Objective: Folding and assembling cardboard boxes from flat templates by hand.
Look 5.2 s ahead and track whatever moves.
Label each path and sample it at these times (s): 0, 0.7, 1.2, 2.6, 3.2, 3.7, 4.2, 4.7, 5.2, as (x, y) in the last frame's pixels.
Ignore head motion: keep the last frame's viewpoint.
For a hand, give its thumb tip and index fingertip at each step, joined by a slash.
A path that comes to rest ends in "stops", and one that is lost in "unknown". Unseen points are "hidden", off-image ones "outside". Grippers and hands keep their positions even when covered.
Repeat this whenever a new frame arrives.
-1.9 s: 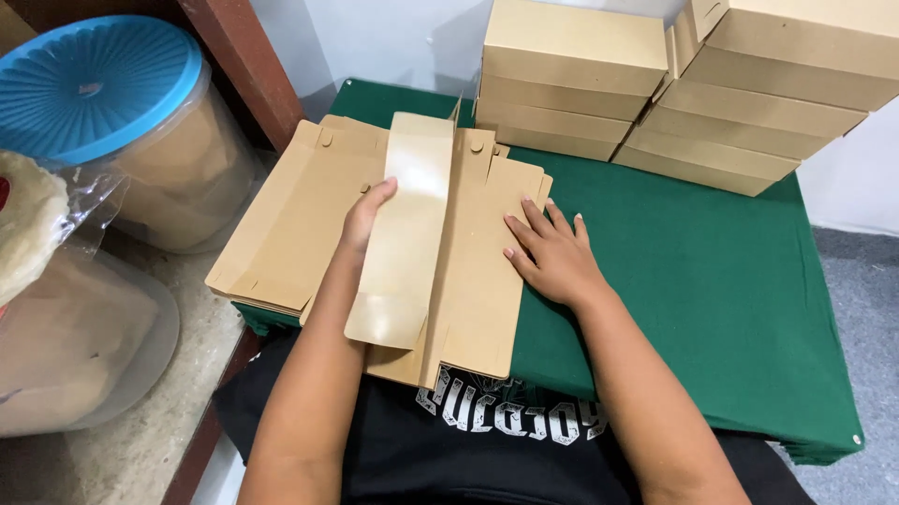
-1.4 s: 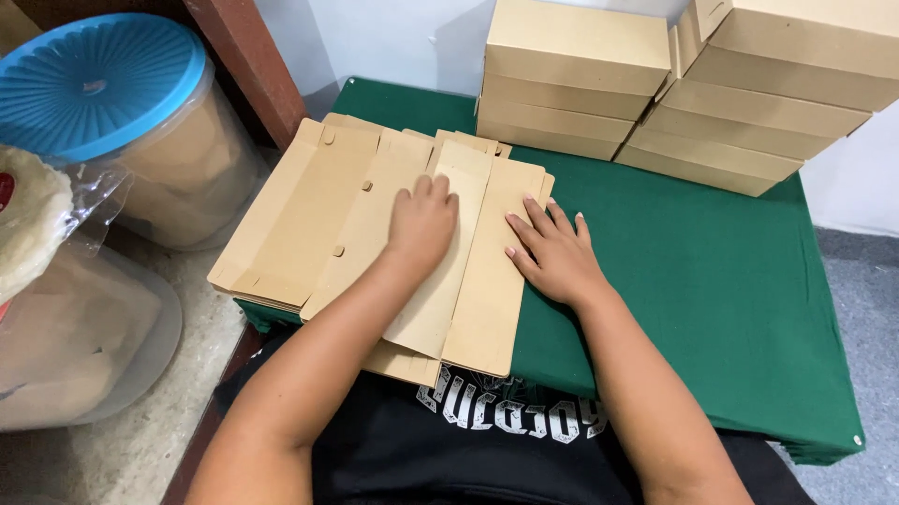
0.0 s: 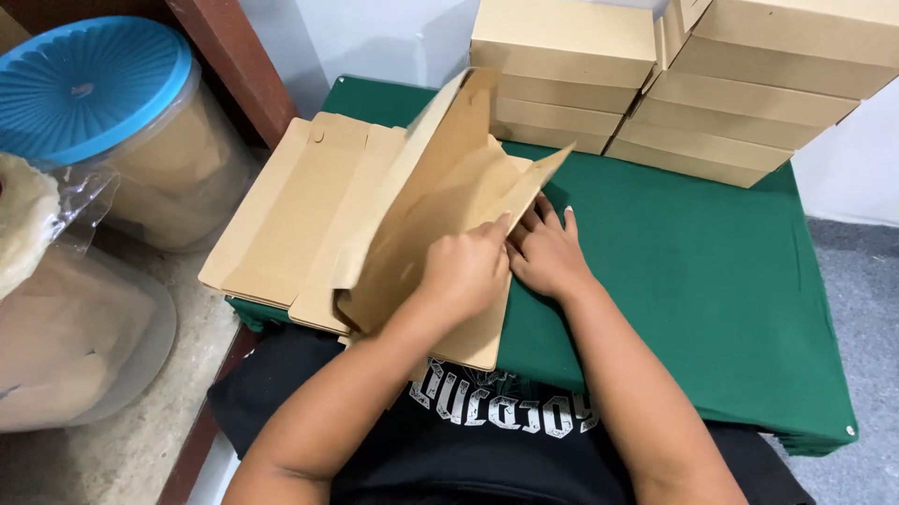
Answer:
brown cardboard box template: (442, 217) (458, 240) (500, 241) (485, 258) (483, 263) (471, 257) (469, 253) (469, 259) (484, 259)
left hand: (501, 253)/(508, 220) (533, 258)/(537, 237) (425, 202)/(398, 162) (555, 248)/(543, 213) (557, 256)/(557, 224) (527, 219)/(539, 204) (479, 211)/(484, 195) (483, 223)/(470, 200) (498, 221)/(498, 198)
right hand: (504, 241)/(502, 225) (603, 175)/(567, 196) (606, 185)/(609, 176) (590, 206)/(600, 188) (604, 197)/(601, 191) (545, 202)/(544, 170) (521, 216)/(521, 195) (516, 229)/(530, 200) (544, 205)/(571, 187)

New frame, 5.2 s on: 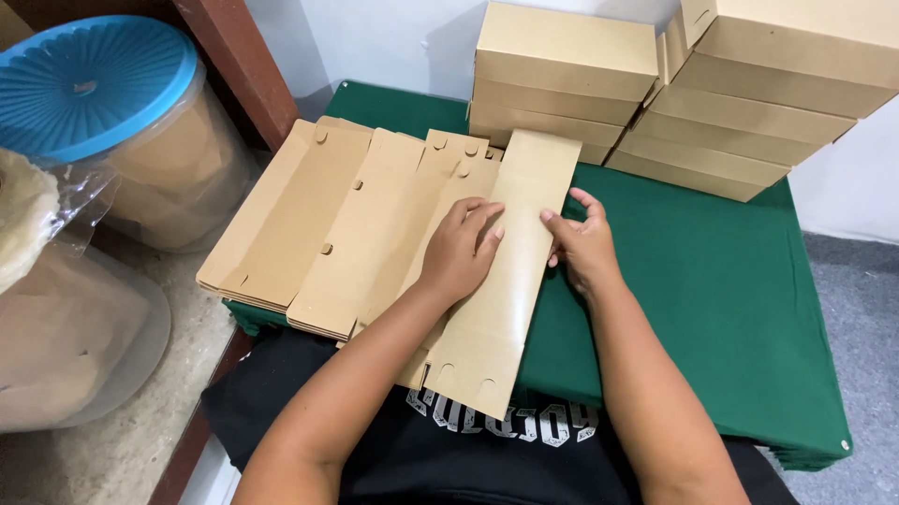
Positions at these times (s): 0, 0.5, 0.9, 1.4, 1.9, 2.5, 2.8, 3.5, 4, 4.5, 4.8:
brown cardboard box template: (485, 267) (472, 247) (503, 233) (513, 242) (512, 245) (509, 241) (512, 245) (504, 238) (509, 245) stops
left hand: (499, 229)/(500, 206) (508, 309)/(517, 240) (472, 272)/(518, 255) (475, 256)/(472, 221) (485, 245)/(480, 213) (433, 222)/(425, 193) (429, 223)/(424, 193) (428, 221)/(423, 193) (427, 224)/(424, 193) (476, 250)/(467, 213) (559, 294)/(554, 234)
right hand: (545, 214)/(572, 197) (542, 228)/(571, 204) (535, 277)/(558, 207) (544, 290)/(553, 249) (490, 247)/(508, 215) (488, 241)/(512, 196) (427, 225)/(435, 184) (504, 247)/(501, 199) (438, 229)/(429, 191) (533, 254)/(544, 222) (542, 259)/(552, 219)

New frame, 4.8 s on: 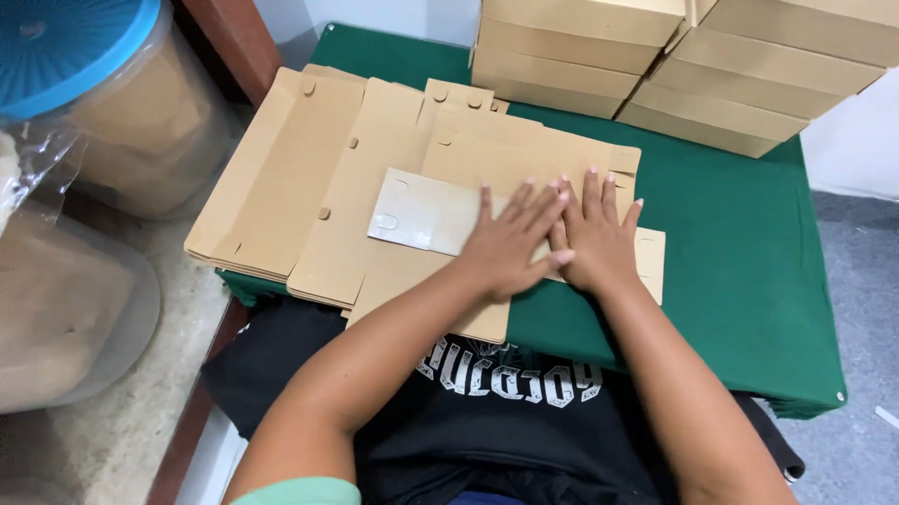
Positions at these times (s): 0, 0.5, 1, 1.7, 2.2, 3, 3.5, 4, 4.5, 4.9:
left hand: (573, 260)/(567, 197) (475, 210)/(455, 171) (467, 202)/(454, 170) (457, 208)/(425, 167) (455, 212)/(428, 169) (514, 230)/(516, 194) (491, 240)/(475, 189) (533, 189)/(506, 194) (477, 191)/(456, 205) (518, 180)/(523, 154)
right hand: (552, 223)/(562, 181) (541, 222)/(561, 182) (562, 226)/(591, 190) (577, 226)/(619, 199) (599, 231)/(636, 201) (547, 230)/(570, 196) (553, 241)/(558, 205) (534, 191)/(550, 209) (575, 206)/(592, 225) (527, 184)/(530, 152)

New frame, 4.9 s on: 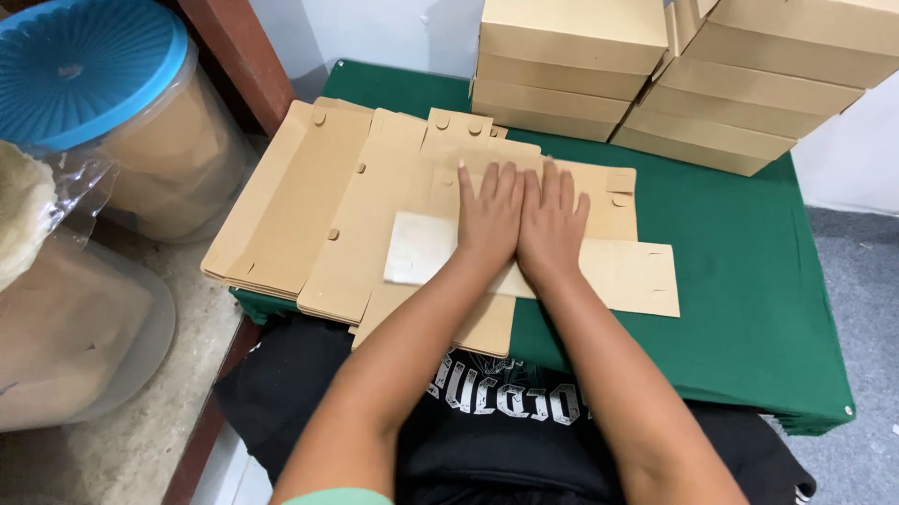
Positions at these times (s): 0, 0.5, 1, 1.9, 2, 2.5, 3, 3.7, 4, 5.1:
left hand: (517, 198)/(521, 174) (457, 177)/(461, 156) (463, 191)/(453, 158) (474, 201)/(442, 165) (481, 201)/(447, 166) (523, 215)/(510, 181) (475, 204)/(444, 168) (533, 217)/(523, 188) (489, 199)/(480, 170) (526, 258)/(521, 217)
right hand: (525, 202)/(528, 172) (589, 202)/(604, 164) (583, 200)/(612, 164) (599, 201)/(626, 176) (584, 204)/(612, 178) (520, 218)/(541, 186) (556, 206)/(604, 178) (531, 219)/(548, 185) (574, 216)/(591, 181) (531, 230)/(545, 192)

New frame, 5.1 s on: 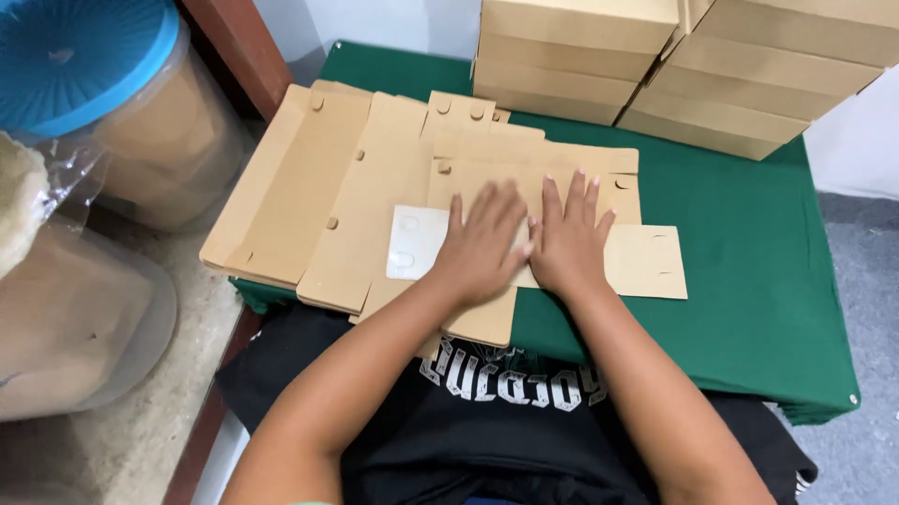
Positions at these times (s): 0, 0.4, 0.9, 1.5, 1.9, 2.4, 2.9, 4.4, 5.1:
brown cardboard box template: (537, 217) (548, 231) (597, 248) (627, 253) (546, 240) (518, 239) (549, 232) (556, 205) (553, 196)
left hand: (529, 249)/(524, 206) (538, 301)/(538, 234) (512, 247)/(488, 198) (630, 243)/(566, 197) (527, 258)/(516, 203) (490, 197)/(533, 190) (525, 157)/(528, 150) (493, 281)/(486, 276) (470, 279)/(469, 274)
right hand: (534, 220)/(549, 181) (562, 191)/(569, 156) (652, 235)/(654, 228) (693, 242)/(689, 223) (590, 243)/(594, 220) (621, 251)/(665, 201) (669, 297)/(678, 299) (619, 292)/(647, 295) (629, 300)/(627, 299)

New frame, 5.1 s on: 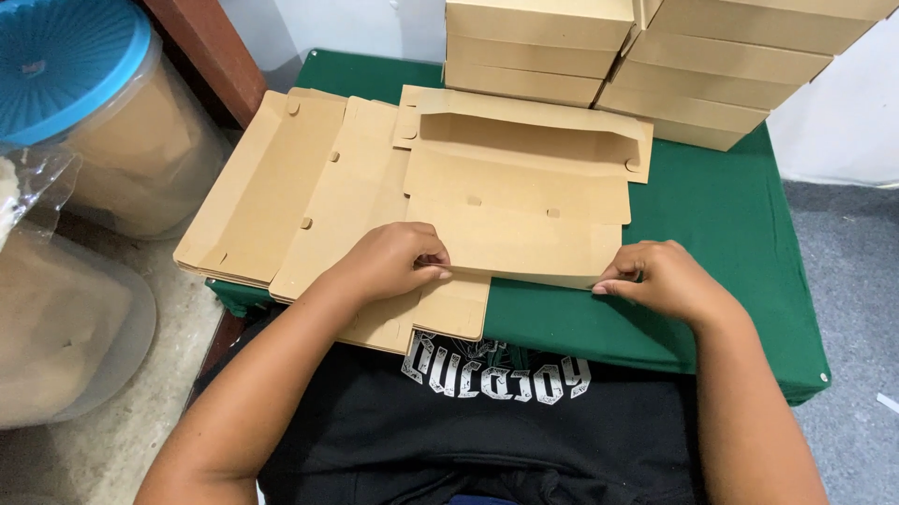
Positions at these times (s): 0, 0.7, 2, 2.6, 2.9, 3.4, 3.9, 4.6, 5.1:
left hand: (442, 274)/(441, 269) (436, 250)/(430, 247) (494, 233)/(515, 200) (516, 242)/(518, 206) (455, 220)/(444, 187) (489, 232)/(468, 188) (479, 238)/(464, 195) (470, 267)/(482, 236) (473, 223)/(468, 209)
right hand: (600, 288)/(598, 288) (598, 276)/(621, 295) (507, 236)/(512, 235) (520, 228)/(530, 197) (567, 224)/(595, 192) (533, 232)/(565, 195) (541, 233)/(567, 194) (535, 283)/(540, 272) (573, 215)/(577, 216)

